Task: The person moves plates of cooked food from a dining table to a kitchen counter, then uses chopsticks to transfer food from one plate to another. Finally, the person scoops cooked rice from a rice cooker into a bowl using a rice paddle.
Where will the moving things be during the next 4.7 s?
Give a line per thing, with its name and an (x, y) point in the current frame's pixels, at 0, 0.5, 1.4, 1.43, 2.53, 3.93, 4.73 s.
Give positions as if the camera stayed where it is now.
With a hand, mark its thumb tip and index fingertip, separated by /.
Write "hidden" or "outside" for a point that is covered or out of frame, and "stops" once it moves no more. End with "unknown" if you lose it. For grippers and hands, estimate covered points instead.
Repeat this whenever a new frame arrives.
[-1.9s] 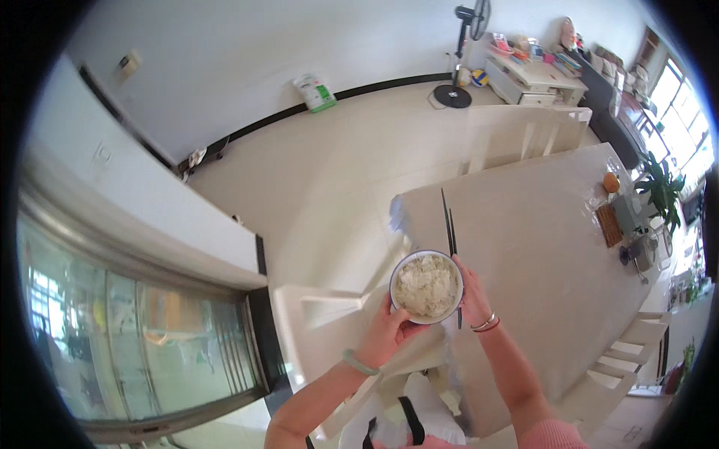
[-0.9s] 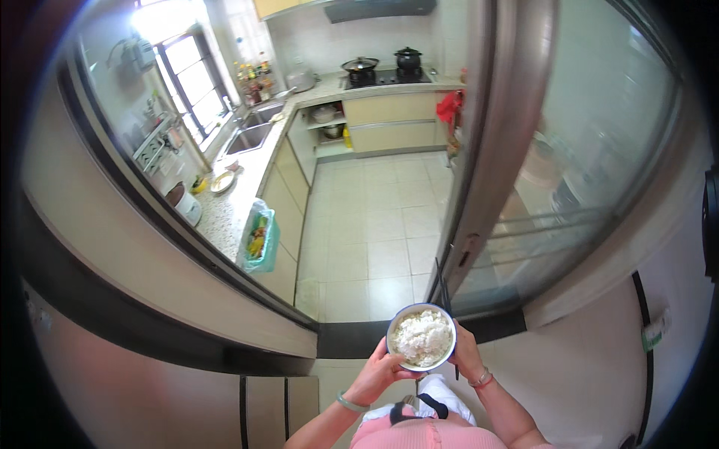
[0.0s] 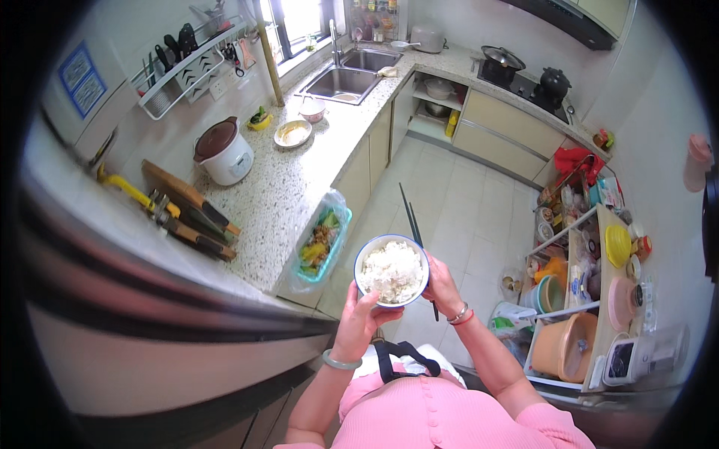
small blue-rimmed bowl of rice: (392, 271) (368, 156) (265, 62) (261, 61) (221, 75) (417, 50) (433, 63)
pair of black chopsticks: (417, 237) (403, 138) (256, 26) (249, 26) (142, 81) hidden hidden
left hand: (376, 295)/(374, 273) (364, 177)/(359, 171) (267, 82)/(264, 88) (263, 81)/(260, 87) (227, 94)/(221, 103) (414, 56)/(413, 58) (429, 64)/(426, 67)
right hand: (427, 251)/(414, 268) (402, 145)/(396, 160) (250, 39)/(255, 42) (244, 38)/(248, 41) (140, 84)/(146, 84) (433, 50)/(425, 57) (445, 57)/(440, 64)

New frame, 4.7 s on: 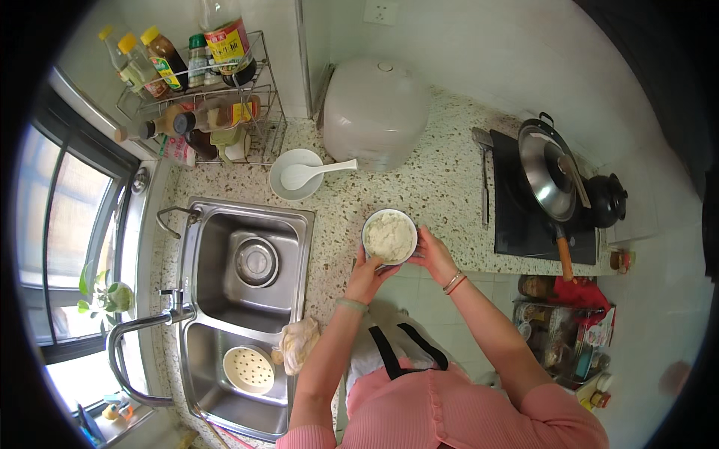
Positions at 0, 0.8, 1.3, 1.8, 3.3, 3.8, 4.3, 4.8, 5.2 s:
small blue-rimmed bowl of rice: (390, 237) (381, 226) (388, 215) stops
rice cooker lid: (376, 99) (376, 99) (368, 100) (374, 77) (392, 20) stops
white rice paddle: (311, 173) (311, 173) (311, 173) (311, 173) (386, 89) (363, 109) (371, 116) (400, 114) (383, 103)
left hand: (382, 260)/(372, 237) (368, 246)/(346, 233) (354, 170)/(342, 164) (332, 199)/(334, 200) (356, 132)/(323, 116) (360, 137)/(324, 120) (357, 137)/(323, 121) (347, 130)/(319, 120) (343, 130)/(317, 121)
right hand: (424, 226)/(407, 231) (410, 155)/(407, 135) (380, 152)/(378, 114) (410, 99)/(414, 66) (410, 101)/(401, 86) (391, 105)/(380, 104) (389, 115)/(383, 113) (414, 110)/(411, 113) (407, 105)/(396, 100)

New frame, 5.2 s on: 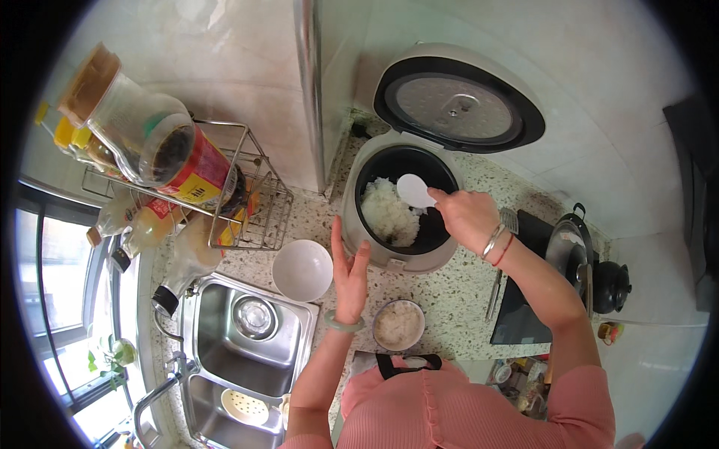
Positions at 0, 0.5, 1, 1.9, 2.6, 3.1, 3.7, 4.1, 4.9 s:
white rice paddle: (418, 193) (405, 205) (399, 200) (386, 200) (418, 198) (430, 215) (446, 244) stops
right hand: (448, 211)/(435, 197) (440, 220)/(432, 205) (430, 216)/(425, 212) (421, 212)/(420, 211) (451, 214)/(448, 210) (456, 231)/(457, 224) (515, 363)/(498, 356) (528, 360)/(519, 349) (527, 348)/(521, 341)

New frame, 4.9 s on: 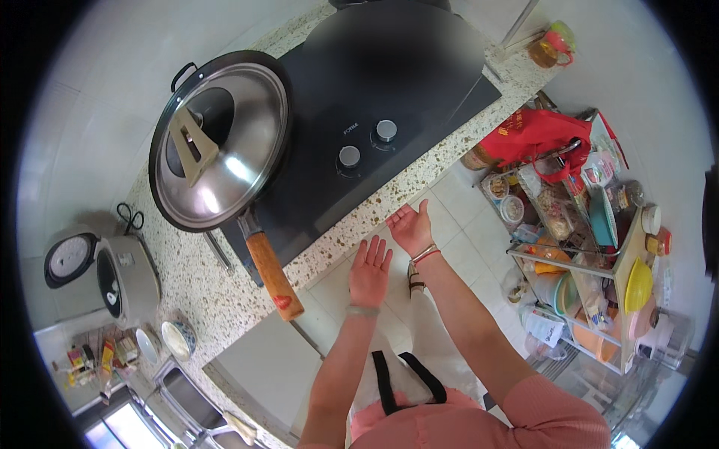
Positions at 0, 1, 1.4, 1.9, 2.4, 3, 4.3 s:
dish rack drawer: hidden (432, 255) (434, 259) (434, 259) (429, 259) (415, 252) hidden
large deer-patterned bowl: hidden hidden hidden hidden (408, 220) (461, 242) (448, 272)
left hand: (361, 248)/(366, 238) (399, 306)/(409, 300) (432, 291)/(445, 285) (436, 292)/(447, 288) (416, 304)/(427, 296) (406, 292)/(409, 284) (364, 236)/(358, 229)
right hand: (426, 198)/(398, 203) (460, 251)/(452, 279) (418, 213)/(425, 200) (388, 202)/(387, 192) (416, 225)/(404, 207) (492, 236)/(479, 214) (479, 267)/(468, 258)

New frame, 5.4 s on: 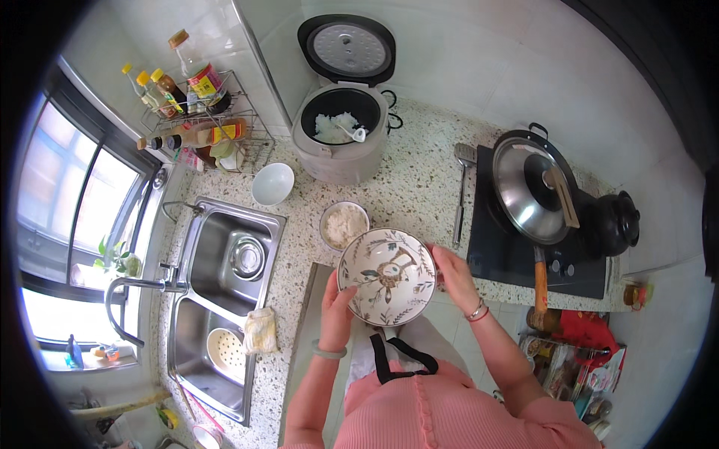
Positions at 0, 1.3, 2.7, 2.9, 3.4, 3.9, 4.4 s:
white rice paddle: (353, 132) (361, 124) (353, 108) (344, 109) (335, 108) (355, 101) (344, 119)
large deer-patterned bowl: (386, 277) (332, 194) (335, 155) (338, 147) (335, 149) (334, 166) (332, 179)
left hand: (353, 289)/(349, 265) (303, 172)/(303, 163) (294, 135)/(313, 142) (296, 131)/(315, 137) (290, 137)/(308, 140) (300, 146)/(312, 149) (308, 159)/(302, 158)
right hand: (436, 252)/(424, 251) (382, 127)/(383, 128) (378, 118)/(378, 110) (380, 127)/(377, 112) (373, 132)/(368, 116) (382, 111)/(382, 105) (363, 126)/(366, 126)

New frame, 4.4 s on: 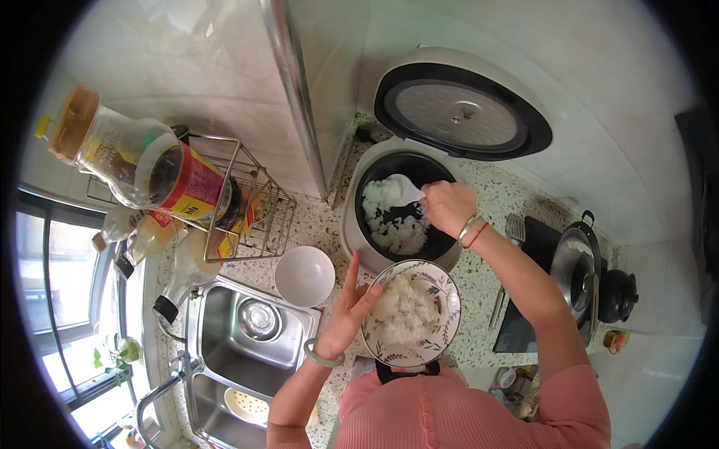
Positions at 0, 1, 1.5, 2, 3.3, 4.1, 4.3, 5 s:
white rice paddle: (406, 191) (458, 226) (423, 278) (434, 198) (403, 194) (432, 212) (425, 230) (409, 219)
large deer-patterned bowl: (410, 313) (413, 285) (422, 270) (423, 307) (409, 316) stops
left hand: (380, 287)/(353, 255) (359, 258)/(376, 251) (367, 252)/(380, 238) (385, 276)/(392, 256) (383, 286)/(378, 255) (383, 285)/(383, 257) unknown
right hand: (428, 203)/(431, 202) (488, 251)/(488, 233) (474, 305)/(470, 288) (483, 227)/(473, 207) (443, 208)/(431, 193) (459, 217)/(459, 216) (441, 231)/(447, 233) (427, 227)/(428, 217)

